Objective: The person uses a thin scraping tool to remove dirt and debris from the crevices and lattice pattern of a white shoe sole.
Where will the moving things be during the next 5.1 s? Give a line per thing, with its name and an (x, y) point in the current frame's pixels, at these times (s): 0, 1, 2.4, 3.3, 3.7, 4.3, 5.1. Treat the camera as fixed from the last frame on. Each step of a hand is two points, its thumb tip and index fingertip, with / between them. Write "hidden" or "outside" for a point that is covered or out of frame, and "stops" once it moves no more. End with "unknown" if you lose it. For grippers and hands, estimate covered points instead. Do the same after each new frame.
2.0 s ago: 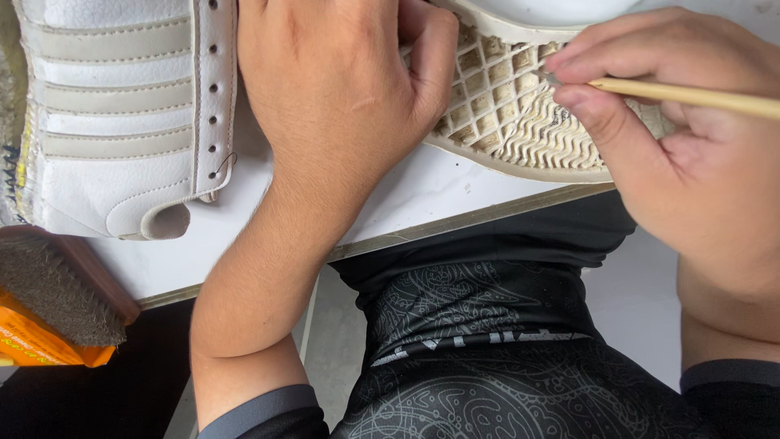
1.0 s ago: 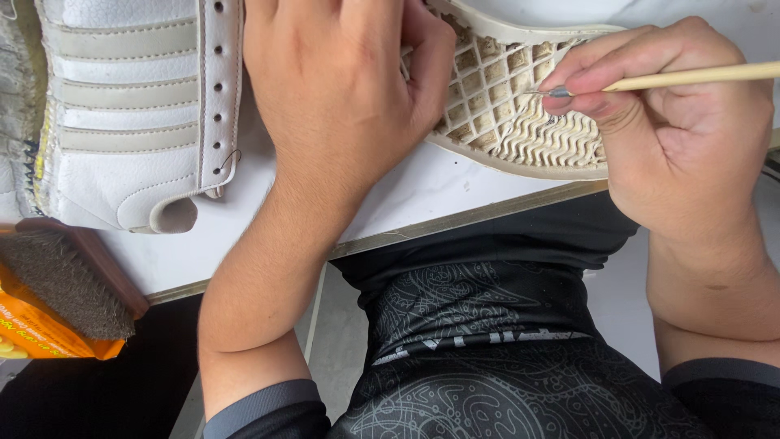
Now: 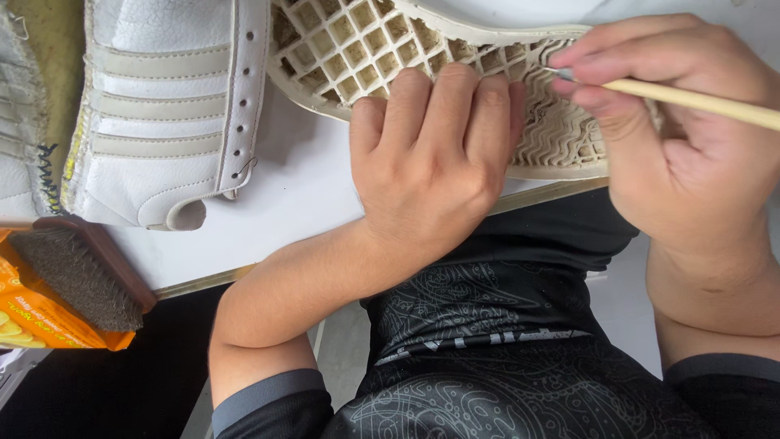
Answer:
white rubber shoe sole: (500, 100) (498, 92) (509, 97) (496, 90) (500, 95) (521, 96) (526, 89)
thin wooden-handled scraping tool: (682, 98) (706, 109) (474, 74) (676, 95) (666, 78) (701, 84) (610, 149)
left hand: (495, 86)/(487, 81) (438, 286)/(425, 277) (472, 151)/(440, 9) (474, 151)/(440, 2) (478, 145)/(451, 34) (433, 172)/(408, 21) (451, 179)/(419, 43)
right hand: (583, 80)/(591, 81) (577, 76)/(605, 73) (520, 80)/(511, 49) (526, 86)/(554, 73) (523, 88)/(541, 69) (588, 85)/(613, 66) (502, 106)/(517, 97)

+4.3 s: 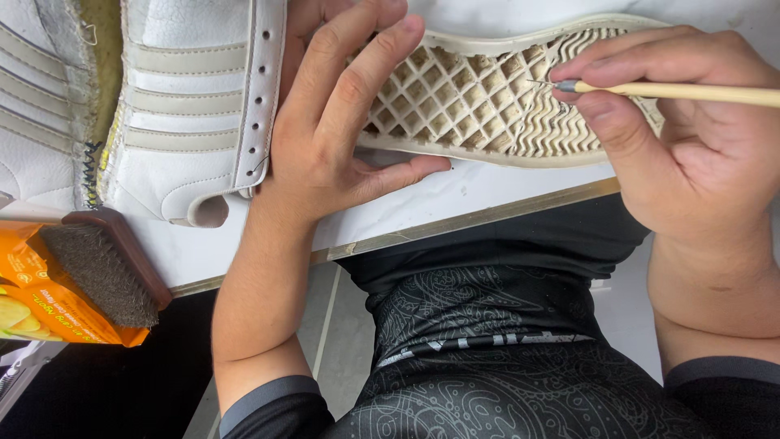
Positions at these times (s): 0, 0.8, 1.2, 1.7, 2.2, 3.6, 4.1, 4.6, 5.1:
white rubber shoe sole: (518, 100) (523, 94) (521, 89) (520, 91) (527, 89) (535, 88) (536, 87) (536, 87) (545, 106)
thin wooden-handled scraping tool: (682, 91) (599, 150) (589, 152) (597, 124) (568, 34) (642, 56) (656, 90) (640, 135) (640, 160)
left hand: (435, 171)/(415, 29) (452, 178)/(423, 49) (453, 177)/(420, 46) (451, 181)/(422, 46) (452, 179)/(426, 46) (443, 99)/(447, 73) (408, 206)/(391, 207) (382, 204)/(379, 167) (436, 173)/(393, 118)
right hand: (580, 91)/(603, 73) (500, 109)/(514, 101) (497, 109)/(514, 101) (494, 93)/(504, 89) (493, 72)/(498, 75) (543, 82)/(554, 71) (559, 107)/(589, 83) (525, 120)/(550, 111) (532, 152)/(554, 138)

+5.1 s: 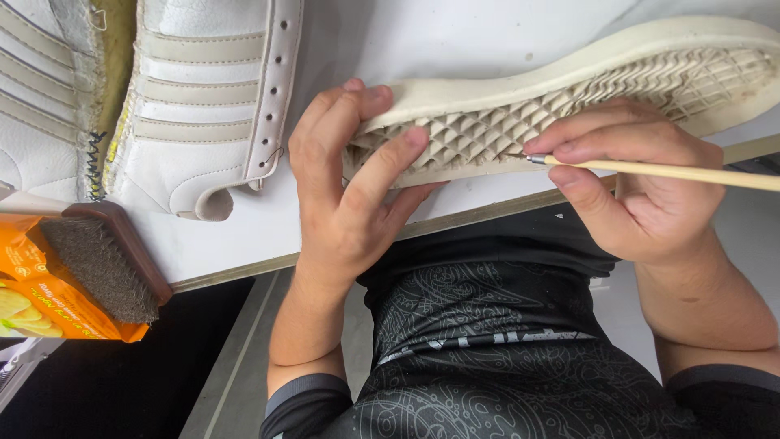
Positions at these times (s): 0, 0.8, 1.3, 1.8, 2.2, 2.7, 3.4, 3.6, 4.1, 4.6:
white rubber shoe sole: (563, 112) (542, 117) (529, 104) (536, 104) (509, 104) (508, 104) (505, 101) (503, 103) (527, 102) (528, 100)
thin wooden-handled scraping tool: (658, 169) (697, 192) (722, 174) (748, 147) (731, 120) (714, 125) (689, 120) (684, 135) (653, 149) (557, 239)
left hand: (447, 176)/(411, 121) (448, 198)/(372, 192) (439, 210)/(366, 161) (464, 217)/(403, 99) (486, 208)/(420, 104) (415, 136)/(416, 117) (391, 201)/(378, 169) (386, 191)/(379, 166) (430, 218)/(378, 137) (449, 214)/(388, 122)
right hand: (547, 159)/(571, 145) (620, 180)/(648, 163) (644, 157)/(686, 145) (673, 134)/(701, 118) (666, 115)/(684, 102) (631, 121)/(660, 101) (606, 114)/(644, 99) (597, 125)/(627, 107) (539, 143)/(555, 125) (495, 185)/(497, 177)

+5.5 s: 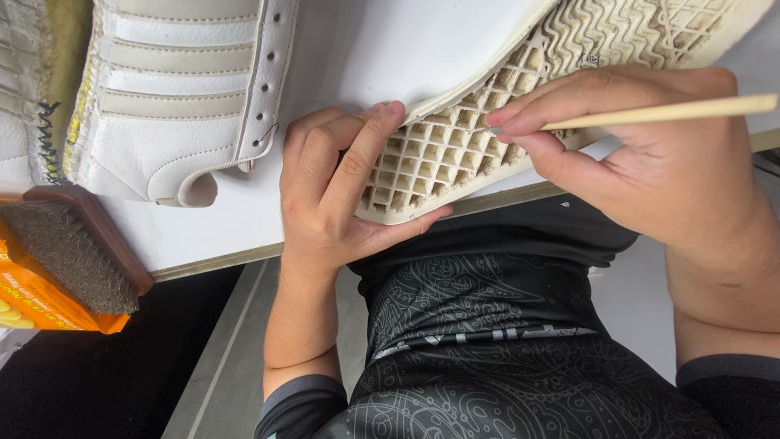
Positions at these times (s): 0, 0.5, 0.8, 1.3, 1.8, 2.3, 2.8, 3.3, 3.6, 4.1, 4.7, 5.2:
white rubber shoe sole: (548, 83) (544, 82) (541, 84) (542, 87) (547, 90) (544, 86) (533, 90) (548, 93) stops
thin wooden-handled scraping tool: (628, 117) (592, 187) (641, 180) (601, 196) (581, 87) (585, 78) (633, 185) (604, 179) (581, 180) (571, 232) (600, 214) (593, 202)
left hand: (453, 204)/(395, 111) (452, 199)/(395, 108) (452, 201)/(394, 108) (451, 201)/(394, 110) (451, 203)/(399, 108) (449, 202)/(393, 105) (484, 220)/(463, 190) (466, 216)/(430, 139) (456, 195)/(426, 123) (455, 195)/(425, 129) stops
right hand: (512, 131)/(508, 118) (496, 157)/(503, 150) (527, 148)/(538, 140) (507, 167)/(514, 153) (515, 133)/(506, 122) (540, 137)/(536, 119) (547, 196)/(554, 180) (513, 168)/(526, 145) (510, 178)/(524, 150) (507, 194)/(542, 195) (522, 183)/(542, 166) (520, 160)/(533, 153)

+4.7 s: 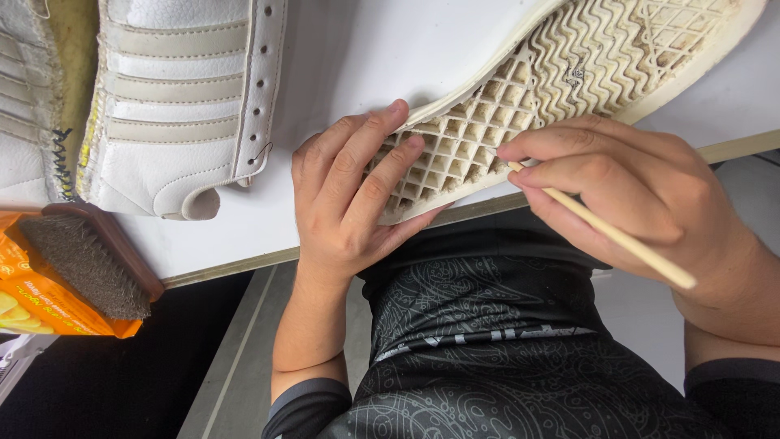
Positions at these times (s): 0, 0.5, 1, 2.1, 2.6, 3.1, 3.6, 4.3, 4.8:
thin wooden-handled scraping tool: (591, 219) (583, 209) (552, 175) (513, 177) (459, 122) (532, 140) (583, 158) (625, 140) (543, 203)
right hand: (513, 188)/(531, 172) (510, 165)/(520, 160) (528, 142)/(509, 142) (501, 159)/(495, 137) (502, 129)/(480, 106) (521, 140)/(498, 141) (511, 141)/(520, 139) (519, 148)/(544, 129) (463, 178)/(467, 169)

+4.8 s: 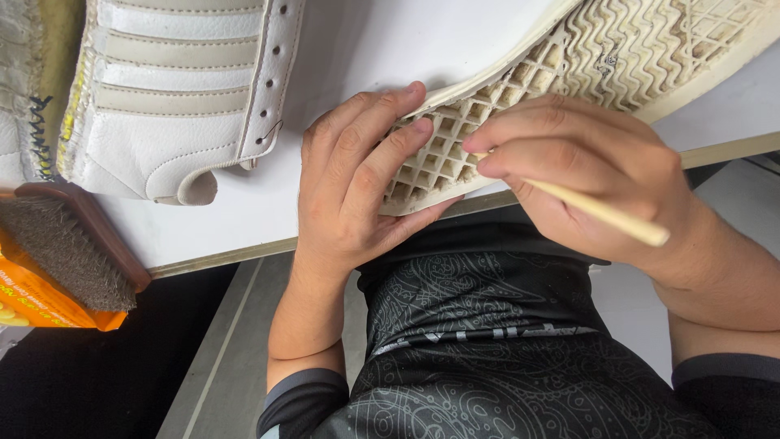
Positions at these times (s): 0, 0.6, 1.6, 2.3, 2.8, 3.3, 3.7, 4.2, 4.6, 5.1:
white rubber shoe sole: (561, 80) (570, 81) (563, 83) (561, 75) (560, 80) (556, 80) (552, 78) (544, 81) (535, 74) (554, 68)
thin wooden-handled scraping tool: (563, 193) (554, 78) (582, 124) (535, 168) (556, 128) (522, 117) (417, 186) (452, 182) (392, 155) (394, 136)
left hand: (463, 194)/(420, 123) (465, 193)/(418, 126) (466, 200)/(379, 110) (464, 194)/(381, 105) (465, 192)/(382, 108) (462, 197)/(380, 107) (468, 192)/(376, 107) (463, 191)/(354, 110) (465, 187)/(346, 99) (469, 185)/(351, 94)
right hand: (478, 166)/(486, 155) (481, 130)/(482, 114) (474, 137)/(487, 124) (442, 141)/(459, 134) (447, 132)/(458, 120) (442, 138)/(449, 127) (418, 158)/(419, 144) (425, 154)/(419, 139) (421, 138)/(409, 126) (435, 119)/(426, 112)

